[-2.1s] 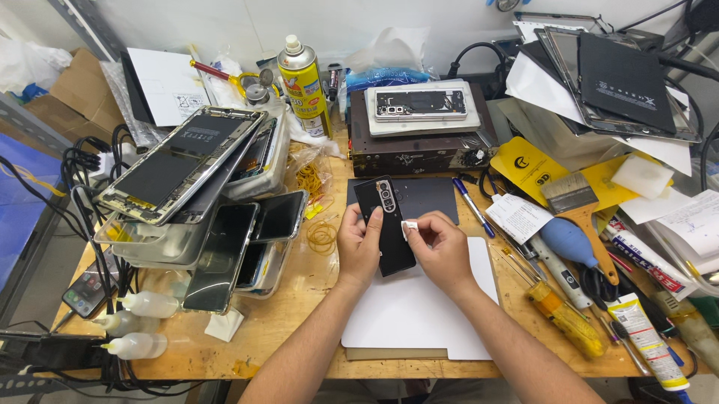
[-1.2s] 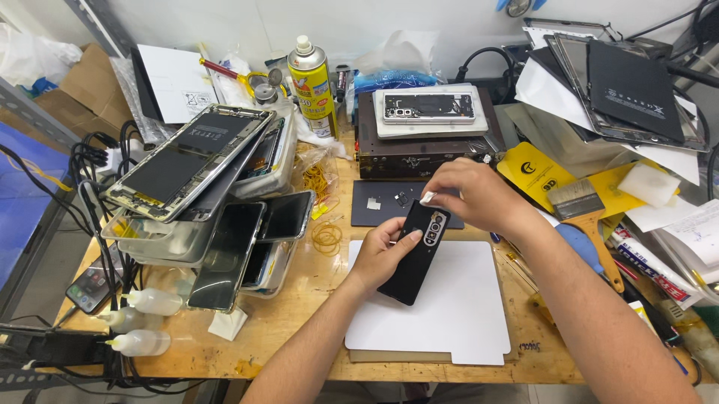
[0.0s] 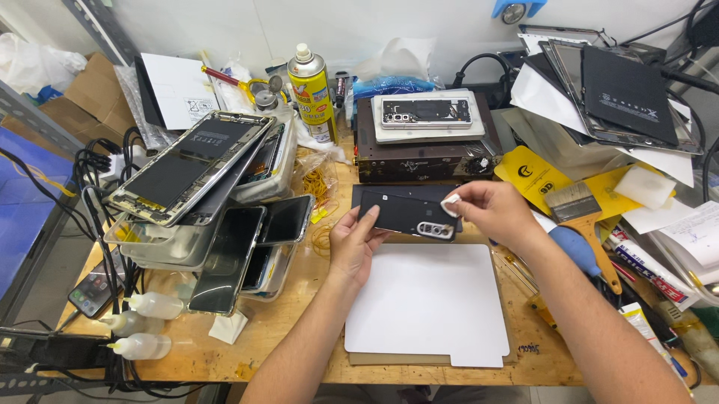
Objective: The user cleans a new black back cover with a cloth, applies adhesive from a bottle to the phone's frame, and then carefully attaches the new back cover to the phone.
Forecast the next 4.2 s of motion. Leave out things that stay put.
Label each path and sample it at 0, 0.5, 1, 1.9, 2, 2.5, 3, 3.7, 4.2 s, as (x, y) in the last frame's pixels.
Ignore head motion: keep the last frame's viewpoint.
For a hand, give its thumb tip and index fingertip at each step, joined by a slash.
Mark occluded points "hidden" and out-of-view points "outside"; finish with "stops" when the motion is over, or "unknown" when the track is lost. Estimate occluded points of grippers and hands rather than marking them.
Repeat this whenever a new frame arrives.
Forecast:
phone back cover: (408, 215) (404, 238) (413, 252) (416, 265) (416, 266) (422, 280) (421, 266) (375, 229) (379, 236)
small white cleaning cloth: (451, 204) (419, 219) (410, 205) hidden hidden hidden hidden (457, 226) (438, 218)
left hand: (378, 208)/(373, 206) (381, 210)/(380, 209) (397, 217)/(396, 215) (411, 227)/(411, 222) (412, 230)/(412, 225) (411, 232)/(407, 231) (375, 217)/(359, 196) (400, 223)/(385, 212) (402, 228)/(384, 214)
right hand: (453, 206)/(447, 199) (419, 223)/(416, 216) (412, 209)/(411, 203) (424, 211)/(420, 216) (434, 203)/(430, 207) (420, 229)/(421, 240) (436, 214)/(434, 225) (450, 231)/(467, 203) (431, 215)/(429, 213)

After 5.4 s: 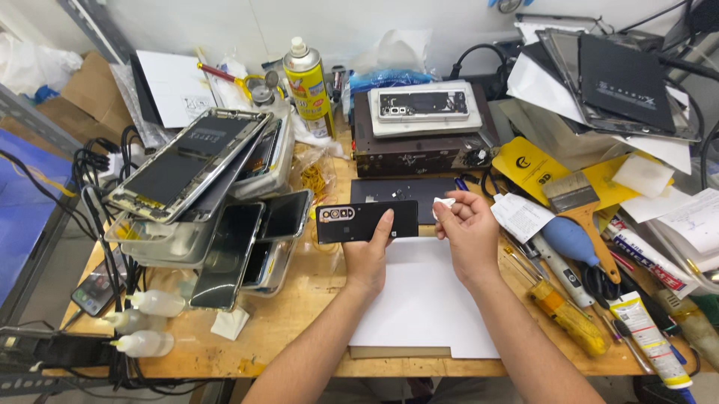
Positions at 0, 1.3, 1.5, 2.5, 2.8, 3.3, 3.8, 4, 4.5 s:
phone back cover: (366, 221) (370, 222) (371, 220) (424, 250) (427, 256) (428, 253) (431, 276) (433, 264) (421, 236)
small white cleaning cloth: (444, 204) (421, 239) (450, 232) (434, 220) (441, 192) (419, 200) (358, 225) (310, 253) (303, 266)
left hand: (392, 214)/(374, 200) (392, 213)/(385, 207) (392, 211)/(384, 209) (440, 263)/(432, 240) (438, 271)/(435, 248) (434, 260)/(431, 257) (432, 278)/(431, 241) (418, 270)/(413, 262) (436, 251)/(423, 217)
right hand: (436, 203)/(448, 196) (419, 239)/(425, 240) (449, 229)/(448, 230) (432, 221)/(435, 214) (440, 191)/(444, 185) (426, 195)/(424, 193) (365, 228)/(359, 223) (331, 251)/(305, 242) (451, 259)/(457, 249)

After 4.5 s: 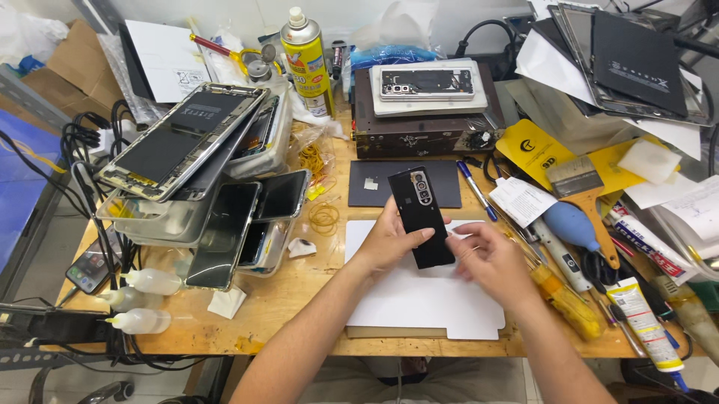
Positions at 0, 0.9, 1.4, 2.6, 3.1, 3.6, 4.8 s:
phone back cover: (421, 218) (426, 254) (405, 198) (403, 211) (406, 199) (409, 205) (407, 237)
left hand: (436, 234)/(423, 199) (381, 274)/(383, 229) (370, 214)/(364, 171) (377, 232)/(373, 187) (486, 351)/(461, 346) unknown
right hand: (451, 242)/(456, 232) (452, 242)/(447, 230) (426, 218)/(427, 179) (414, 234)/(424, 192) (418, 222)/(428, 182) (419, 224)/(423, 183) (704, 229)/(686, 248)

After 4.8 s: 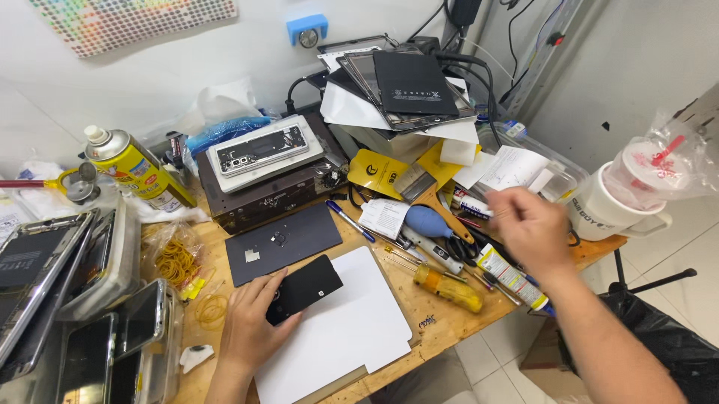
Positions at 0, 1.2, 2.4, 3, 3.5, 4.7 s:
left hand: (298, 312)/(285, 271) (305, 313)/(286, 270) (533, 231)/(530, 219) (460, 183)/(466, 151) (438, 163)/(442, 145) (430, 162)/(438, 145)
right hand: (490, 199)/(490, 216) (553, 137)/(554, 137) (547, 157)/(543, 152) (549, 157)/(540, 142) (565, 160)/(557, 147) (478, 179)/(476, 180)

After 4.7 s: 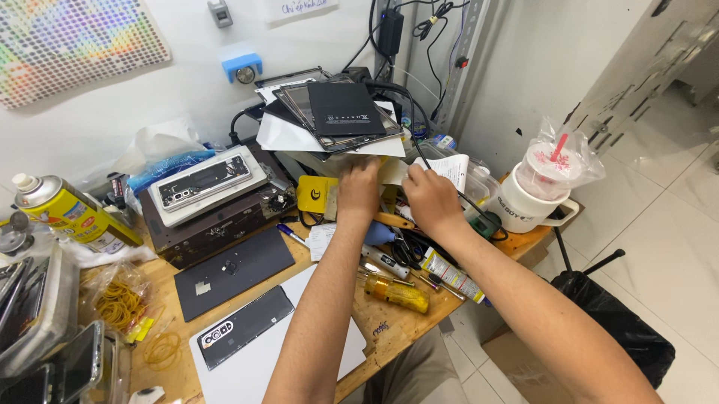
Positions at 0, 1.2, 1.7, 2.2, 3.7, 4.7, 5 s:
clear plastic tub with a plastic sleeve: hidden hidden hidden hidden (482, 216) (491, 232) (507, 222)
clear plastic tub with parts: (466, 189) (466, 189) (466, 189) (452, 200) (479, 196) (485, 220) (500, 214)
white paper sheet: hidden (372, 201) (403, 195) (430, 181) (474, 207) (478, 218) (494, 213)
printed paper receipt: (448, 172) (448, 172) (448, 172) (456, 173) (483, 183) (514, 208) (530, 203)
yellow card packet: (388, 170) (388, 170) (388, 170) (388, 170) (410, 169) (387, 183) (374, 184)
black power cord: (425, 160) (427, 164) (444, 177) stops
left hand: (372, 178)/(376, 161) (350, 204)/(369, 201) (397, 209)/(408, 199) (443, 196)/(447, 198) (445, 193)/(459, 202) (367, 189)/(376, 177) (374, 190)/(377, 188)
right hand: (413, 188)/(412, 189) (436, 183)/(437, 179) (459, 163)/(450, 150) (466, 172)/(468, 167) (529, 187)/(517, 203) (557, 227)/(548, 240) (575, 223)/(566, 236)

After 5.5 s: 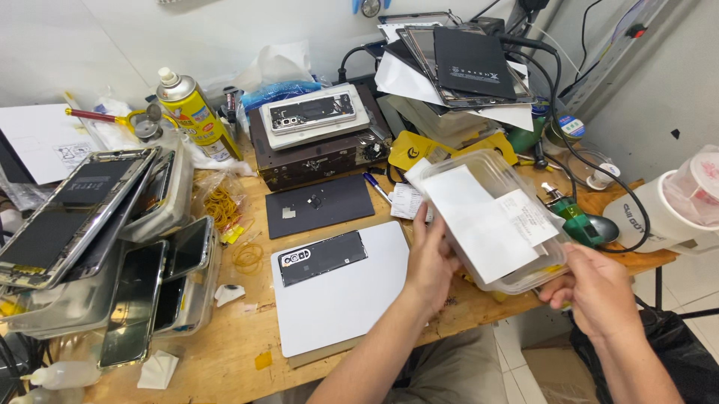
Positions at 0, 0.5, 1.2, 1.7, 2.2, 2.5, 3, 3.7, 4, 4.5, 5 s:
clear plastic tub with a plastic sleeve: (490, 230) (448, 236) (486, 236) (454, 237) (377, 256) (379, 261) (402, 263) (443, 254) (443, 221) (433, 214) (435, 213)
clear plastic tub with parts: (494, 221) (449, 227) (502, 220) (570, 212) (586, 169) (567, 158) (561, 174) (530, 170) stops
white paper sheet: (476, 223) (423, 240) (500, 222) (576, 212) (584, 164) (558, 158) (553, 174) (528, 169) stops
printed paper receipt: (525, 218) (472, 229) (548, 211) (626, 205) (629, 170) (602, 157) (594, 167) (563, 164) stops
left hand: (435, 214)/(430, 201) (414, 234)/(451, 213) (443, 228)/(476, 218) (408, 239)/(436, 226) (330, 266)/(364, 238) (328, 267)/(367, 242) (352, 267)/(386, 240) (432, 282)/(430, 246) (358, 282)/(349, 260) (331, 278)/(316, 256) (327, 285)/(318, 240)
right hand: (568, 244)/(551, 249) (536, 240)/(534, 242) (570, 236)/(558, 248) (653, 238)/(639, 239) (644, 198)/(637, 204) (618, 175)/(608, 183) (612, 183)/(604, 188) (489, 320)/(498, 291) (477, 270)/(479, 269) (463, 265)/(467, 260) (467, 265)/(470, 259)

